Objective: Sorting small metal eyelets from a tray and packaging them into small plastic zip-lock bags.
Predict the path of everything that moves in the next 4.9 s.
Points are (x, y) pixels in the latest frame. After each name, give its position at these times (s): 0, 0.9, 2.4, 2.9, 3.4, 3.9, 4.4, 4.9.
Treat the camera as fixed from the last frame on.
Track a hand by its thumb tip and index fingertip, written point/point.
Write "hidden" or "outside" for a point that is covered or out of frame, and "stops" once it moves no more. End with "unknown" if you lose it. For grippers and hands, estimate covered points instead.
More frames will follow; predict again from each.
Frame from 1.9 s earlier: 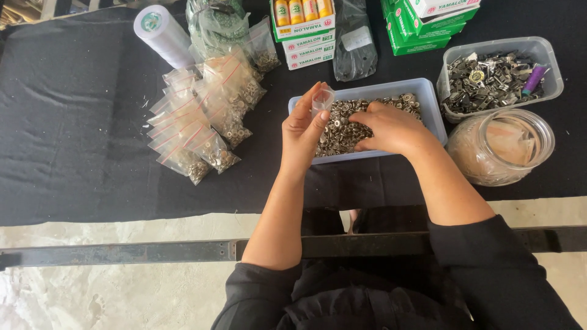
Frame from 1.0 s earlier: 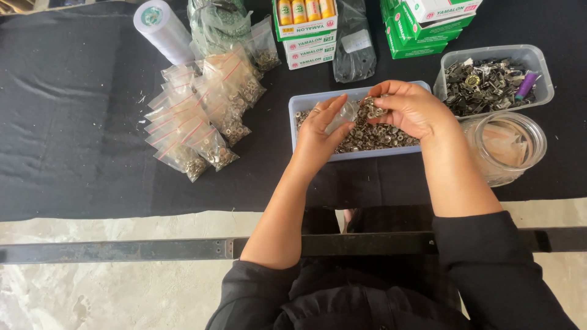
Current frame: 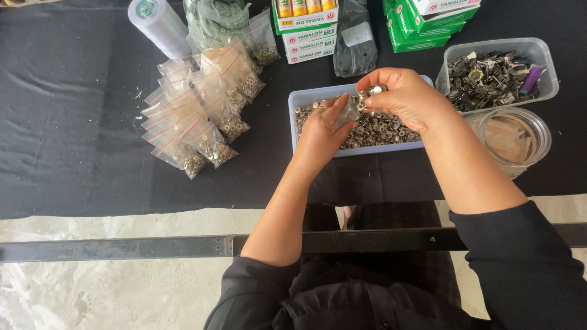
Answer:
small clear zip-lock bag: (345, 112) (345, 112) (346, 114) (346, 114) (346, 114) (346, 114) (336, 106) (328, 103)
left hand: (355, 124)/(347, 94) (355, 124)/(348, 95) (356, 124)/(348, 96) (356, 123)/(348, 95) (354, 123)/(347, 97) (356, 123)/(349, 98) (345, 112)/(333, 85) (337, 107)/(322, 81)
right hand: (366, 104)/(360, 88) (364, 102)/(360, 92) (365, 107)/(356, 96) (368, 108)/(355, 101) (366, 106)/(353, 100) (362, 110)/(348, 104) (365, 117)/(354, 110) (362, 137)/(358, 129)

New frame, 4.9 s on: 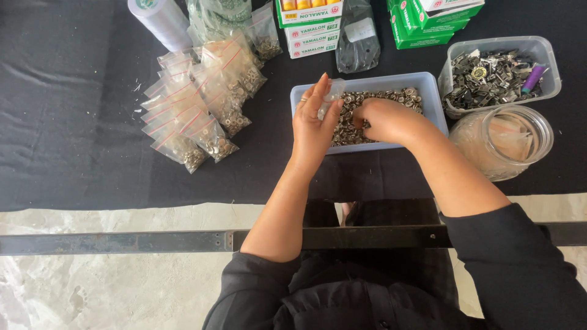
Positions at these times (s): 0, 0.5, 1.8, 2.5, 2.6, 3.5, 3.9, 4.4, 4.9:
small clear zip-lock bag: (331, 97) (340, 103) (349, 109) (349, 110) (349, 110) (348, 110) (338, 101) (319, 97) (340, 103)
handful of metal eyelets: (361, 124) (379, 108) (374, 94) (379, 91) (379, 90) (362, 98) hidden hidden hidden
left hand: (341, 102)/(325, 74) (351, 110)/(341, 80) (358, 120)/(350, 80) (358, 120)/(350, 81) (358, 120)/(350, 81) (358, 119)/(347, 77) (346, 108)/(324, 70) (313, 95)/(293, 63) (348, 112)/(329, 72)
right hand: (365, 132)/(360, 124) (381, 110)/(378, 100) (372, 101)/(360, 92) (370, 101)/(358, 94) (370, 100)/(358, 93) (374, 100)/(353, 98) (386, 95)/(371, 94) (369, 120)/(357, 119) (379, 115)/(371, 110)

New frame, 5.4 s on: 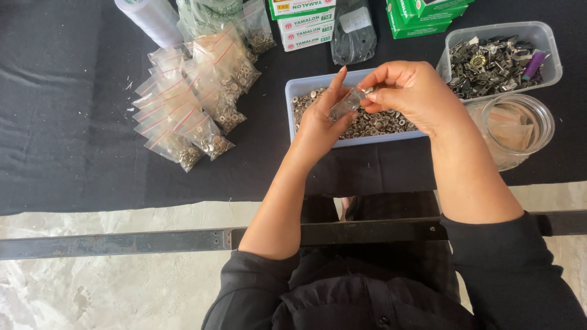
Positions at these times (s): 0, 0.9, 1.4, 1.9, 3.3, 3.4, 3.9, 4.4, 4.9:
small clear zip-lock bag: (346, 104) (343, 101) (334, 122) (350, 112) (222, 62) stops
handful of metal eyelets: (369, 92) (390, 94) hidden hidden hidden hidden hidden hidden hidden
left hand: (356, 117)/(343, 70) (352, 111)/(336, 65) (328, 101)/(325, 66) (361, 127)/(362, 112) (231, 73)/(236, 71) (233, 76)/(235, 68) (247, 69)/(228, 45) (334, 95)/(309, 62) (335, 98)/(315, 65)
right hand: (368, 98)/(363, 86) (381, 97)/(371, 89) (352, 104)/(348, 96) (357, 97)/(366, 93) (378, 88)/(373, 89) (377, 89)/(372, 89) (375, 91)/(370, 91) (504, 100)/(501, 95) (508, 124)/(508, 125)

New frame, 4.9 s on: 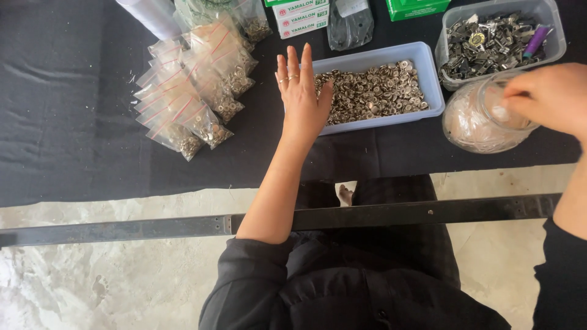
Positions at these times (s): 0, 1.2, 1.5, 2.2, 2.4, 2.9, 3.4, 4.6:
small clear zip-lock bag: hidden (332, 62) (341, 62) (350, 86) (342, 89) (301, 68) (309, 62) (323, 68)
left hand: (328, 82)/(306, 48) (345, 50)/(344, 52) (356, 63)/(351, 60) (366, 100)/(371, 79) (359, 99)/(370, 75) (297, 68)/(306, 35) (313, 69)/(309, 31) (332, 77)/(324, 34)
right hand: (507, 101)/(507, 103) (368, 30)/(363, 19) (357, 57)/(348, 47) (359, 68)/(376, 111) (356, 67)/(384, 117) (350, 46)/(342, 50) (343, 114)/(345, 109) (380, 91)/(376, 96)

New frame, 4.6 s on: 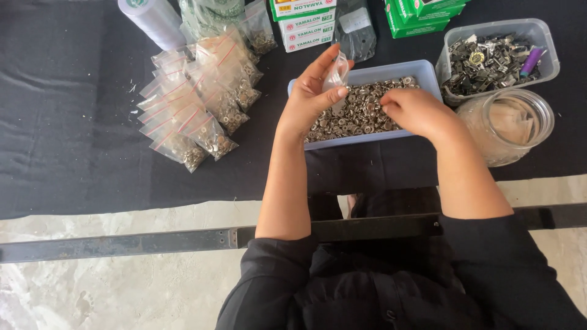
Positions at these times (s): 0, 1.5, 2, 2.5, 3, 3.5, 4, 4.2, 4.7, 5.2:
small clear zip-lock bag: (337, 81) (351, 94) (350, 94) (351, 93) (350, 93) (348, 93) stops
handful of metal eyelets: hidden (379, 85) (377, 83) (381, 77) (378, 76) (376, 74) (372, 74) (372, 75) (363, 79) hidden
left hand: (346, 90)/(338, 48) (361, 111)/(360, 84) (362, 112)/(360, 84) (362, 111)/(360, 83) (362, 111)/(361, 82) (365, 109)/(364, 81) (364, 106)/(362, 77) (360, 102)/(361, 76) (359, 102)/(360, 74) (358, 102)/(362, 80)
right hand: (388, 104)/(383, 108) (379, 87)/(376, 76) (371, 94)/(366, 83) (373, 90)/(364, 81) (372, 92)/(363, 86) (371, 86)/(357, 80) (372, 81)/(353, 77) (367, 80)/(353, 77) (370, 82)/(346, 77) (370, 97)/(357, 95)

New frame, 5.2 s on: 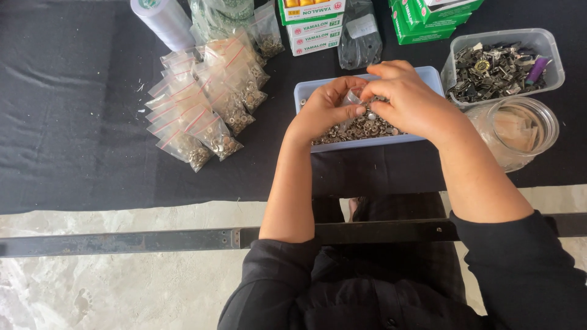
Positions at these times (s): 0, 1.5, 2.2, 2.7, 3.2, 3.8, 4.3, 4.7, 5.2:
small clear zip-lock bag: (351, 100) (351, 94) (355, 98) (356, 98) (356, 98) (356, 98) (354, 94) (339, 95) (345, 96)
handful of metal eyelets: hidden (380, 106) (390, 78) (383, 83) (384, 80) (383, 83) hidden hidden hidden
left hand: (365, 109)/(368, 87) (364, 105)/(359, 79) (366, 110)/(367, 87) (367, 110)/(369, 88) (367, 110)/(368, 88) (367, 109)/(368, 87) (364, 105)/(364, 83) (336, 91)/(342, 67) (350, 96)/(351, 73)
right hand: (376, 104)/(363, 102) (382, 95)/(375, 93) (376, 88)/(371, 79) (372, 89)/(362, 87) (371, 86)/(363, 86) (369, 87)/(359, 86) (376, 78)/(361, 74) (380, 135)/(366, 112) (366, 125)/(361, 120)

